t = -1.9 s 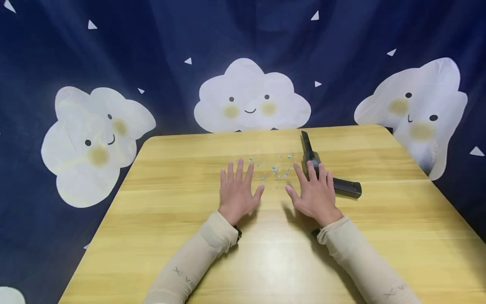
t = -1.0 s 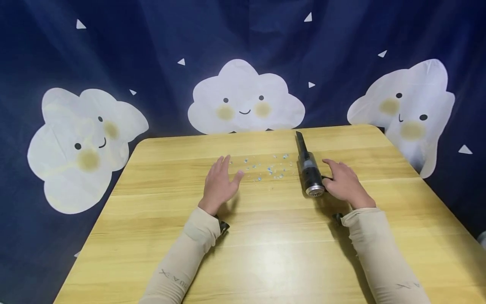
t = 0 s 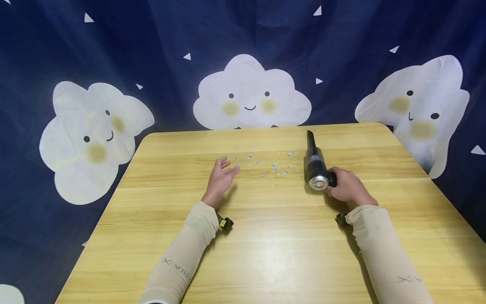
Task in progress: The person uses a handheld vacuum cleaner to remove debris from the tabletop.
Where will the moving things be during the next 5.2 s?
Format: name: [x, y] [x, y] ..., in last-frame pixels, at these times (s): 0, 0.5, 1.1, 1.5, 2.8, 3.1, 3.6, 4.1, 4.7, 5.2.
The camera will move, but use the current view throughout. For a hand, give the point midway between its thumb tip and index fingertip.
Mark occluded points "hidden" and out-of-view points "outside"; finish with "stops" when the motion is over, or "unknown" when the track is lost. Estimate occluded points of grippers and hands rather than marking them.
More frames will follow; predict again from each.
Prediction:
black handheld vacuum cleaner: [317, 166] [324, 155] [333, 148] [341, 147] [343, 147] [341, 148] [340, 149] [338, 150] stops
left hand: [231, 161] [231, 163] [228, 162] [228, 161] [233, 174] [237, 178] [239, 185] [238, 184] [234, 180] [234, 177]
right hand: [326, 181] [324, 171] [324, 155] [329, 156] [334, 157] [332, 159] [330, 161] [328, 161] stops

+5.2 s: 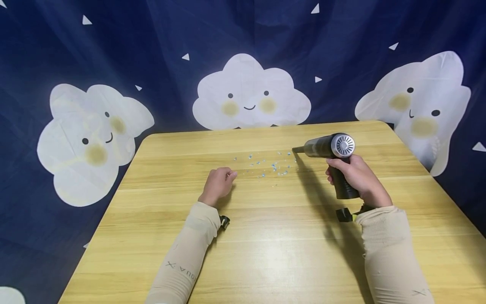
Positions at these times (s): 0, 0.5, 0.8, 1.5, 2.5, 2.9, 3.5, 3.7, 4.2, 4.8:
black handheld vacuum cleaner: [334, 149] [333, 150] [333, 150] [331, 151] [326, 152] [325, 152] [322, 153] [321, 154] stops
left hand: [234, 177] [232, 177] [232, 177] [231, 177] [227, 172] [226, 173] [225, 170] [223, 171] [220, 170] [216, 170]
right hand: [326, 160] [325, 161] [325, 162] [322, 163] [319, 165] [318, 165] [315, 166] [314, 166] stops

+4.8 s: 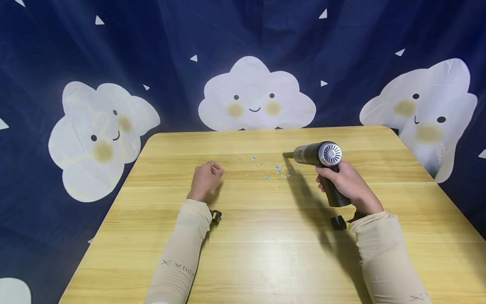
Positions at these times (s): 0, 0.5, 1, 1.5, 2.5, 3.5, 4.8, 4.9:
black handheld vacuum cleaner: [323, 157] [321, 157] [320, 156] [316, 154] [306, 150] [301, 152] stops
left hand: [220, 170] [223, 171] [225, 171] [229, 173] [234, 175] [238, 177] [232, 175] [232, 175]
right hand: [316, 170] [314, 170] [313, 168] [310, 167] [300, 162] [295, 164] stops

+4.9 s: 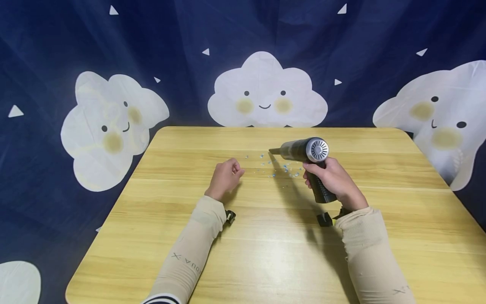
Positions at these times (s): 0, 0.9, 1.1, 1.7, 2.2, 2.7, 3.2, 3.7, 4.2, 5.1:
black handheld vacuum cleaner: [309, 154] [307, 154] [306, 155] [305, 155] [303, 155] [301, 156] [301, 156] [300, 153] [298, 151] [291, 155]
right hand: [302, 166] [299, 167] [299, 167] [298, 168] [296, 168] [296, 167] [295, 168] [295, 165] [292, 165] [286, 167]

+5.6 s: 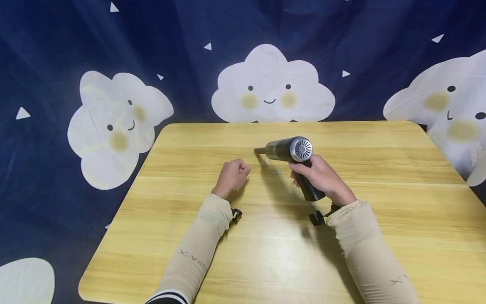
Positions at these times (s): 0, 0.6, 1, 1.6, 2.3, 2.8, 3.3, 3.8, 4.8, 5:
black handheld vacuum cleaner: [293, 153] [294, 153] [295, 152] [299, 153] [307, 152] [316, 150] [319, 149] stops
right hand: [288, 165] [288, 164] [289, 165] [293, 164] [301, 164] [309, 162] [312, 161] [315, 163] stops

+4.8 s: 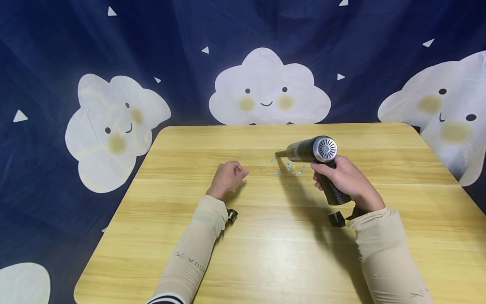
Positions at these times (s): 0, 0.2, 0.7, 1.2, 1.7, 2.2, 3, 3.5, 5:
black handheld vacuum cleaner: [317, 153] [317, 153] [316, 154] [316, 155] [314, 156] [314, 157] [313, 157] [311, 157] [307, 159]
right hand: [311, 166] [311, 167] [311, 169] [311, 171] [309, 170] [309, 171] [308, 171] [306, 172] [302, 174]

